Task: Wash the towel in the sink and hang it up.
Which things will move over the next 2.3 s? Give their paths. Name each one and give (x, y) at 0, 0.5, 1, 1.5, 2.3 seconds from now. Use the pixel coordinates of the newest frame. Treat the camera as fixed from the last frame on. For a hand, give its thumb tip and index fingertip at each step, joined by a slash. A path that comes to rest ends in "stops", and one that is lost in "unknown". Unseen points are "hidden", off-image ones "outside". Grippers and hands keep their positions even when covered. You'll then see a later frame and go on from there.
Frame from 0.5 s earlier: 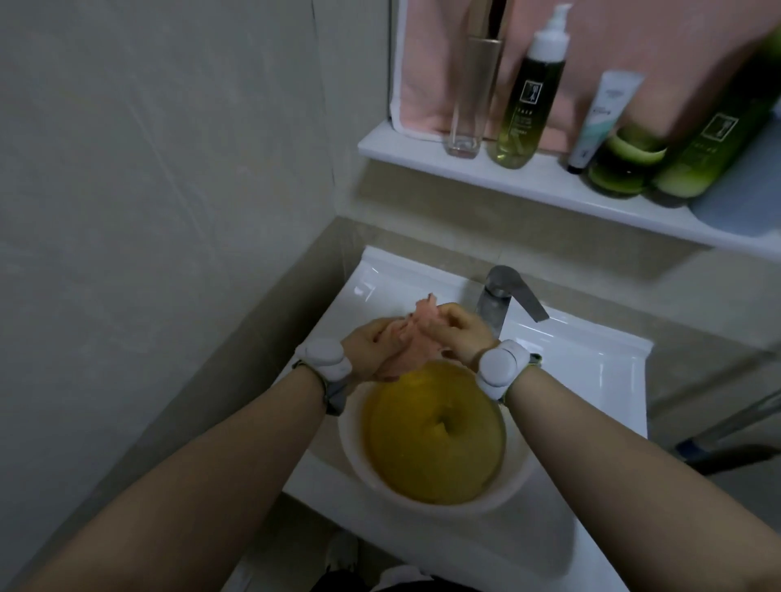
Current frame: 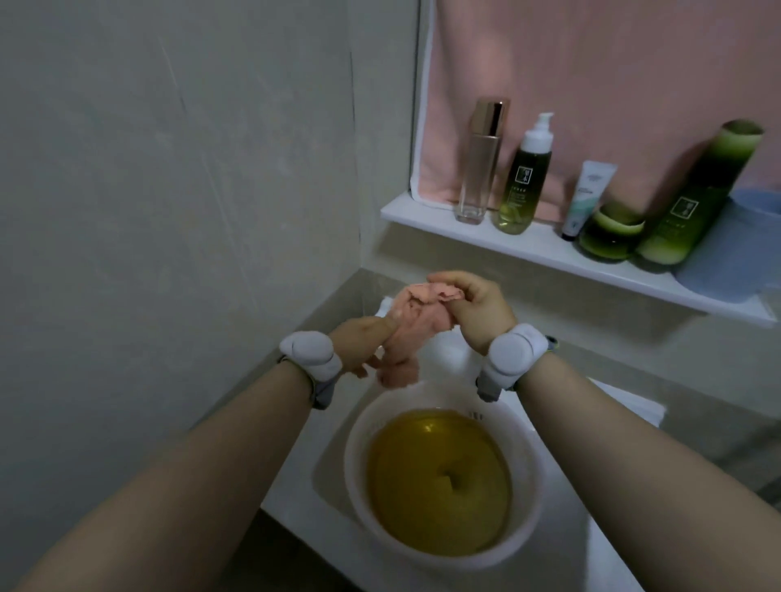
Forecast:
small pink towel: (415, 327) (379, 306) (267, 280) (187, 295) (69, 78)
left hand: (401, 313)/(401, 340) (353, 203)/(371, 226) (170, 185)/(156, 193) (90, 158)/(70, 179) outside
right hand: (446, 298)/(429, 280) (389, 239)/(392, 242) (320, 156)/(318, 161) (147, 126)/(123, 108) outside

